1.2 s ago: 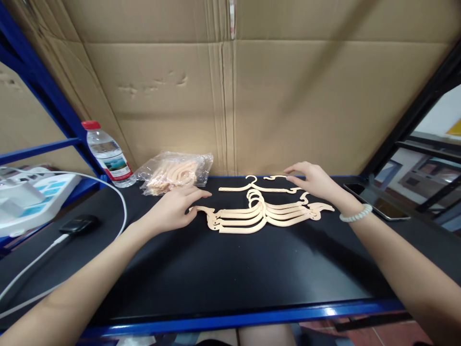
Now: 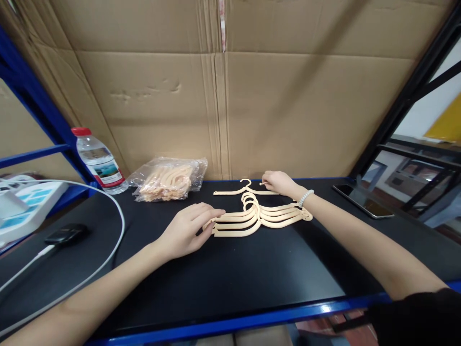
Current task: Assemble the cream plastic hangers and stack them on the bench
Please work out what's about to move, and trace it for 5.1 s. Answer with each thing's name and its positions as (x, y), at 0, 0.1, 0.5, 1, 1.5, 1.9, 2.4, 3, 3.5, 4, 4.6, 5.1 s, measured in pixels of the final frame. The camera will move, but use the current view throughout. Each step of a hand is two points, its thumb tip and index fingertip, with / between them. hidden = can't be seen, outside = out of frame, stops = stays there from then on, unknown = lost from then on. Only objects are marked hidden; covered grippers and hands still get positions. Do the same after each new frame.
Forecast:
cream plastic folding hanger: (247, 189) (247, 189) (247, 189) (247, 189) (247, 189) (260, 174) (276, 188) (277, 199) (277, 205) (271, 209) (270, 212) (269, 214)
small cream hanger end piece: (263, 184) (263, 175) (217, 199) (207, 204) (206, 200) (198, 198) (198, 202) (198, 201) (198, 203) (199, 205) (196, 205) (192, 207)
left hand: (212, 223)/(226, 216) (213, 224)/(226, 217) (228, 225)/(229, 217) (218, 214)/(216, 216) (218, 213)/(211, 209) (212, 207)/(208, 208) (211, 209)/(208, 214) (215, 213)/(210, 213) (211, 215)/(209, 215) (213, 219)/(209, 220) (214, 219)/(206, 220) (216, 216)/(205, 220)
right hand: (264, 183)/(264, 184) (264, 179)/(262, 180) (234, 200)/(238, 200) (240, 186)/(241, 192) (254, 190)/(255, 193) (270, 179)/(271, 182) (280, 193)/(275, 189) (276, 201)/(279, 214) (279, 207)/(280, 220) (275, 211)/(277, 223) (272, 215)/(271, 227) (271, 217)/(270, 231)

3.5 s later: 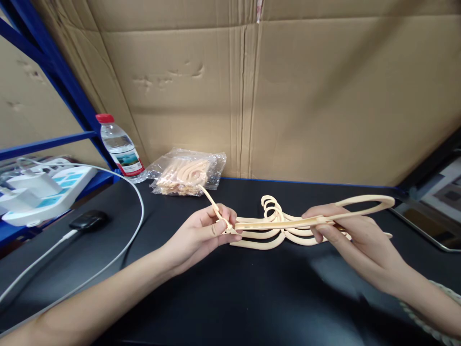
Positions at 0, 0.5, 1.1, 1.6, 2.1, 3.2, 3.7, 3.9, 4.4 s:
cream plastic folding hanger: (316, 221) (310, 227) (307, 231) (306, 234) (305, 221) (293, 223) (286, 237) (285, 241) (284, 243)
small cream hanger end piece: (216, 209) (218, 210) (214, 210) (209, 212) (205, 213) (218, 217) hidden hidden hidden
left hand: (231, 225)/(229, 224) (233, 231)/(228, 230) (235, 231)/(224, 229) (237, 227)/(223, 228) (239, 227)/(227, 224) (217, 220)/(217, 217) (215, 215)/(215, 222) (216, 217)/(218, 223) (216, 219)/(214, 221)
right hand: (320, 226)/(321, 244) (314, 231)/(316, 248) (309, 236)/(307, 252) (308, 239)/(308, 258) (304, 226)/(307, 249) (307, 228)/(310, 233) (300, 251)/(310, 254) stops

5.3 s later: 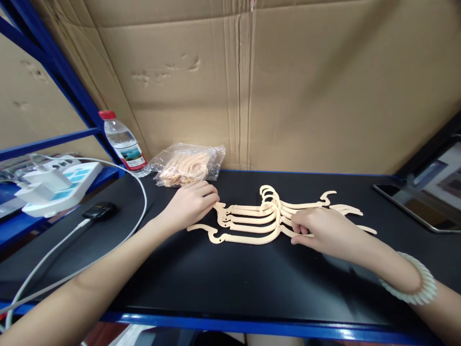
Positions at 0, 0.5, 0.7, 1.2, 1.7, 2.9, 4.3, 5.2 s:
cream plastic folding hanger: (280, 228) (280, 227) (280, 226) (281, 224) (283, 220) (278, 216) (280, 216) (277, 200)
cream plastic folding hanger: (278, 220) (278, 219) (279, 220) (282, 217) (284, 214) (278, 212) (280, 211) (277, 197)
stack of cream plastic hangers: (276, 208) (276, 207) (277, 207) (279, 205) (282, 204) (277, 202) (280, 205) (277, 192)
left hand: (218, 202)/(217, 204) (223, 236)/(238, 212) (224, 228)/(236, 216) (231, 224)/(236, 223) (233, 223)/(242, 213) (232, 219)/(239, 201) (234, 218)/(239, 201) (237, 203)/(240, 190)
right hand: (294, 237)/(307, 239) (294, 236)/(305, 238) (294, 240)/(306, 237) (331, 236)/(325, 221) (323, 230)/(313, 212) (339, 207)/(321, 193) (349, 215)/(327, 206) (308, 208)/(299, 189)

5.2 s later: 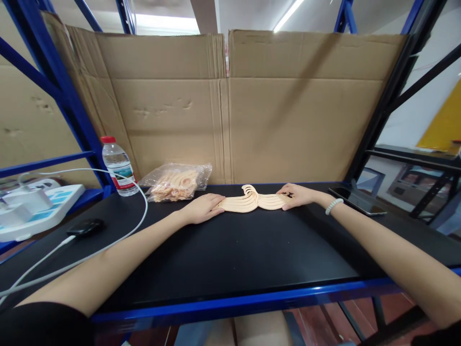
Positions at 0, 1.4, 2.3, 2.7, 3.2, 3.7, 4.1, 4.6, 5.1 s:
cream plastic folding hanger: (258, 206) (255, 203) (257, 207) (254, 195) (254, 194) (255, 207) (253, 198) stops
left hand: (224, 210)/(227, 200) (214, 215)/(219, 206) (219, 214)/(225, 212) (215, 205)/(222, 202) (219, 202)/(214, 199) (219, 204)/(208, 199) (218, 202)/(205, 200) (215, 199)/(200, 194) (215, 199)/(212, 196)
right hand: (283, 210)/(276, 196) (290, 205)/(289, 207) (287, 209)/(288, 210) (287, 195)/(286, 196) (288, 187)/(290, 187) (284, 191)/(299, 193) (283, 192)/(295, 175) (281, 193)/(277, 189) (282, 192)/(282, 188)

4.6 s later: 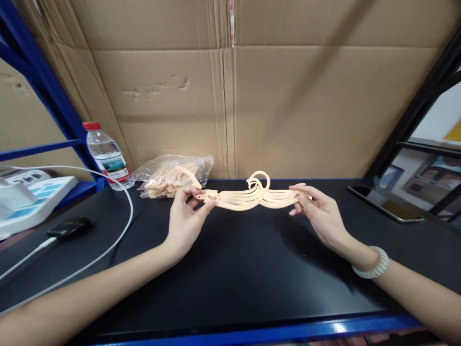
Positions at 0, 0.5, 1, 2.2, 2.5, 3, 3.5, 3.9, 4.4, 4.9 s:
cream plastic folding hanger: (260, 201) (262, 199) (254, 190) (250, 232) (247, 237) (242, 245) (231, 241) (232, 236) (235, 233) (233, 232)
left hand: (216, 201)/(197, 194) (216, 200)/(211, 196) (226, 209)/(220, 194) (241, 217)/(240, 206) (244, 220)/(242, 212) (246, 221)/(245, 218) (239, 221)/(234, 221) (224, 247)/(232, 218) (231, 253)/(235, 221) (219, 216)/(217, 218)
right hand: (297, 194)/(291, 188) (299, 194)/(298, 188) (293, 195)/(298, 190) (251, 218)/(258, 230) (245, 226)/(251, 237) (240, 239)/(247, 245) (251, 217)/(249, 228) (255, 236)/(246, 229) (252, 243)/(240, 235) (264, 231)/(267, 239)

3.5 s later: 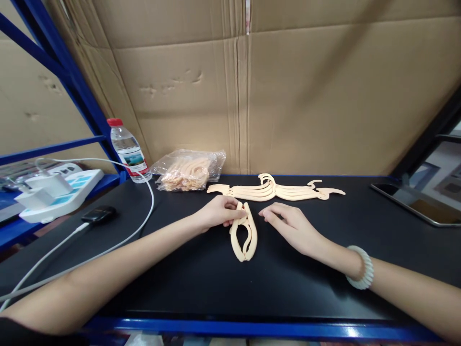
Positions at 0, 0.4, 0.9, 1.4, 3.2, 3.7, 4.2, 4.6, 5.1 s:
cream plastic folding hanger: (243, 234) (245, 229) stops
left hand: (252, 215)/(247, 214) (238, 239)/(245, 212) (244, 245)/(248, 215) (232, 209)/(229, 211) (231, 208)/(221, 217) (222, 205)/(227, 199) (229, 200)/(234, 198) stops
right hand: (264, 211)/(262, 222) (268, 231)/(259, 223) (266, 237)/(253, 228) (278, 226)/(280, 234) outside (295, 202)/(289, 202) (316, 197)/(309, 192) (309, 198)/(306, 198) (307, 199)/(305, 199)

